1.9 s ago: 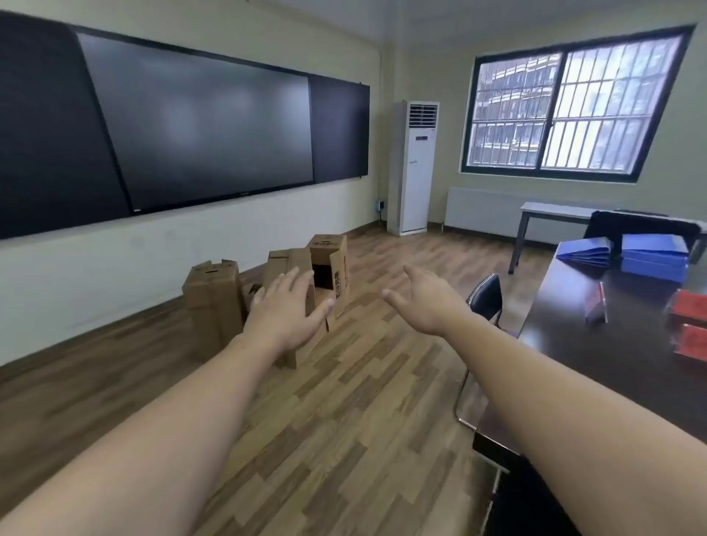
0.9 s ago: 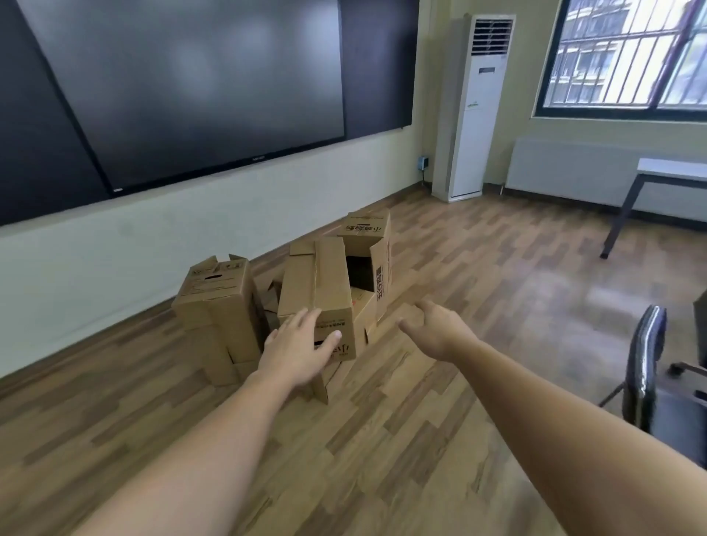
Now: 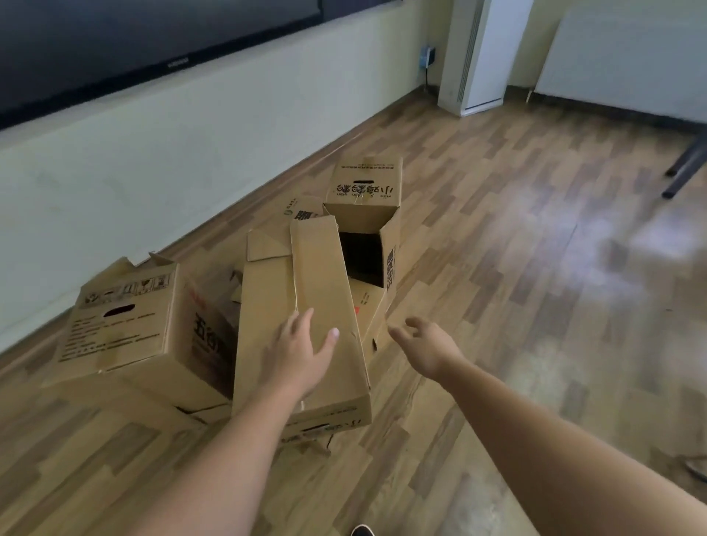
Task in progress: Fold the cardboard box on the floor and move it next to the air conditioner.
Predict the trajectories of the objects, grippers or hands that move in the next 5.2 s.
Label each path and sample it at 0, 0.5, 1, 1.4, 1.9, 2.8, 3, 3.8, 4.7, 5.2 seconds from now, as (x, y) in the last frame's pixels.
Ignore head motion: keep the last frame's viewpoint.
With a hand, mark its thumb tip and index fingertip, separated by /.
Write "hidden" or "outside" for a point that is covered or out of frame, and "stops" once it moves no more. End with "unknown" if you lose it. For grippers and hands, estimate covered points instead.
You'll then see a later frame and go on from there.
brown cardboard egg box: (298, 326) (295, 325) (286, 326) (306, 314) (276, 352) (318, 313) (323, 301) (294, 322) (322, 345) (324, 221)
left hand: (336, 328)/(309, 305) (373, 323)/(350, 302) (354, 322)/(341, 296) (295, 298)/(289, 275) (235, 386)/(223, 365) (270, 290)/(261, 278) (257, 302)/(255, 293) (287, 331)/(240, 342) (290, 330)/(272, 339) (284, 204)/(259, 213)
right hand: (389, 323)/(407, 319) (382, 386)/(379, 405) (366, 383)/(366, 397) (387, 323)/(393, 340) (355, 341)/(363, 357) (339, 260)/(360, 248) (298, 291)/(313, 268) (305, 281)/(310, 273) (335, 309)/(348, 305) (357, 187)/(376, 184)

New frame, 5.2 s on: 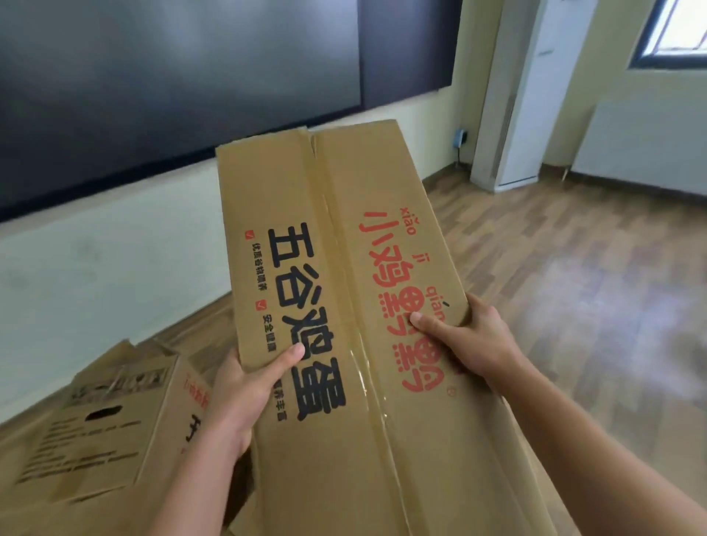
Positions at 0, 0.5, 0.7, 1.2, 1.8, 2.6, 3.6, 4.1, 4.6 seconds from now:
brown cardboard egg box: (359, 337) (571, 71) (677, 10) (686, 32) (639, 34) (569, 39) (517, 85) (488, 126) (475, 147)
left hand: (309, 342)/(277, 333) (526, 72)/(466, 67) outside/(575, 4) (668, 22)/(614, 26) (626, 23)/(594, 27) (561, 34)/(541, 40) (510, 90)/(498, 97) (483, 132)/(474, 137) (473, 151)/(463, 155)
right hand: (410, 317)/(432, 302) (685, 50)/(685, 54) outside outside (680, 16)/(688, 16) (587, 29)/(590, 31) (522, 83)/(522, 85) (490, 125)/(490, 127) (476, 147)/(475, 149)

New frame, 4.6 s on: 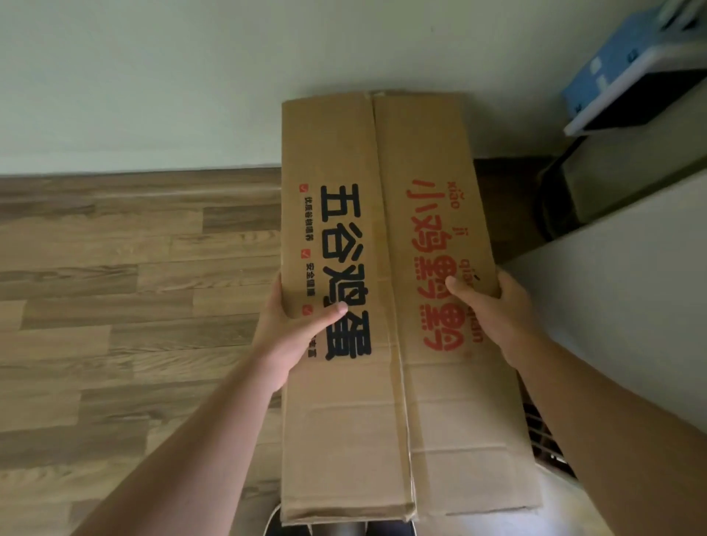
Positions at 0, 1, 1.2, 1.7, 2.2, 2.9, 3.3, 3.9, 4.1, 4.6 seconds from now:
brown cardboard egg box: (394, 304) (375, 264) stops
left hand: (347, 316)/(313, 276) (191, 262)/(126, 219) unknown
right hand: (446, 279)/(470, 267) (275, 244)/(334, 190) unknown

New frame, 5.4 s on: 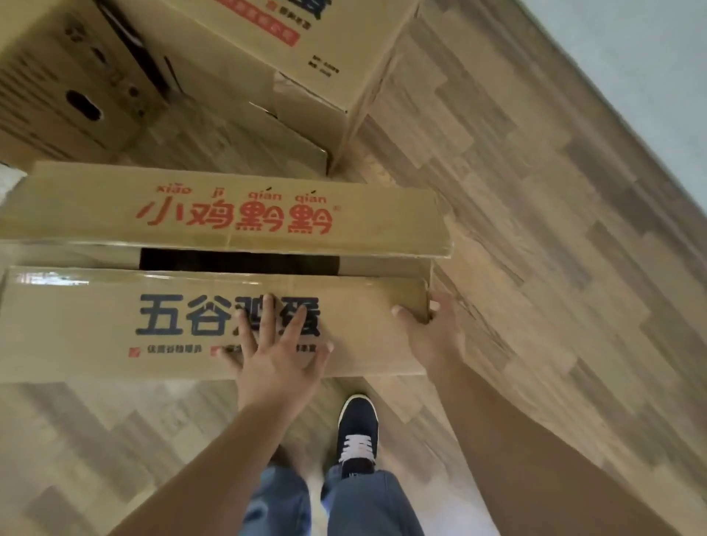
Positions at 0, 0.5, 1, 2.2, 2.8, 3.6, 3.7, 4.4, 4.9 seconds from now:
brown cardboard egg box: (226, 271) (233, 281) (238, 294) (291, 295) hidden hidden hidden outside outside
left hand: (327, 341)/(299, 304) (255, 320)/(177, 325) (249, 324)/(145, 330) (164, 295)/(112, 262) unknown
right hand: (397, 308)/(424, 298) (267, 191)/(289, 163) (224, 245)/(269, 169) (359, 273)/(436, 247) unknown

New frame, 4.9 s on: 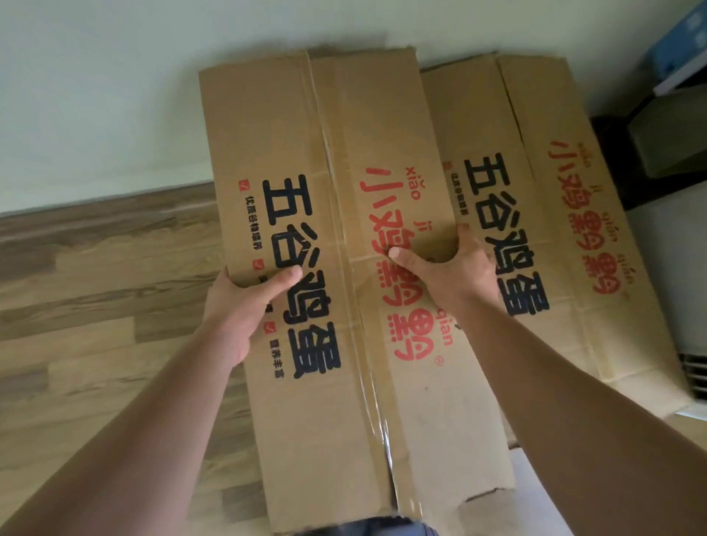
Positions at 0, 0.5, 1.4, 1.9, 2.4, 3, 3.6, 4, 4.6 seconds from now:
brown cardboard egg box: (348, 287) (352, 310) (378, 282) (397, 242) stops
left hand: (302, 267)/(269, 261) (304, 295)/(275, 287) (301, 285)/(249, 263) outside unknown
right hand: (387, 249)/(447, 226) (390, 275)/(449, 247) (349, 234)/(384, 196) outside unknown

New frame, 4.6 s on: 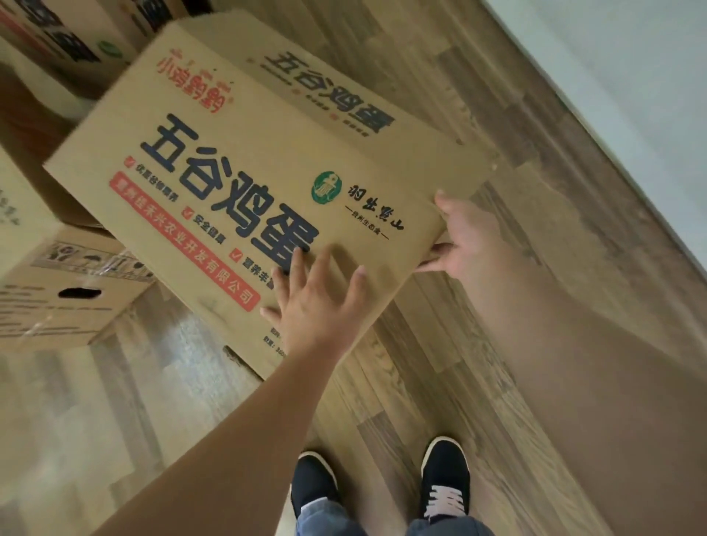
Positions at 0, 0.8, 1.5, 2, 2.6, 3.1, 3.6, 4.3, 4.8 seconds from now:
brown cardboard egg box: (249, 188) (302, 195) (293, 234) (347, 307) (354, 309) (420, 295) (582, 458) outside outside
left hand: (363, 265)/(327, 240) (282, 308)/(234, 308) (245, 245)/(188, 264) (272, 333)/(227, 317) (287, 343)/(261, 320) outside/(394, 385) unknown
right hand: (432, 195)/(434, 210) (372, 319)/(396, 317) (302, 216)/(372, 171) (371, 297)/(431, 292) (399, 299)/(439, 285) outside unknown

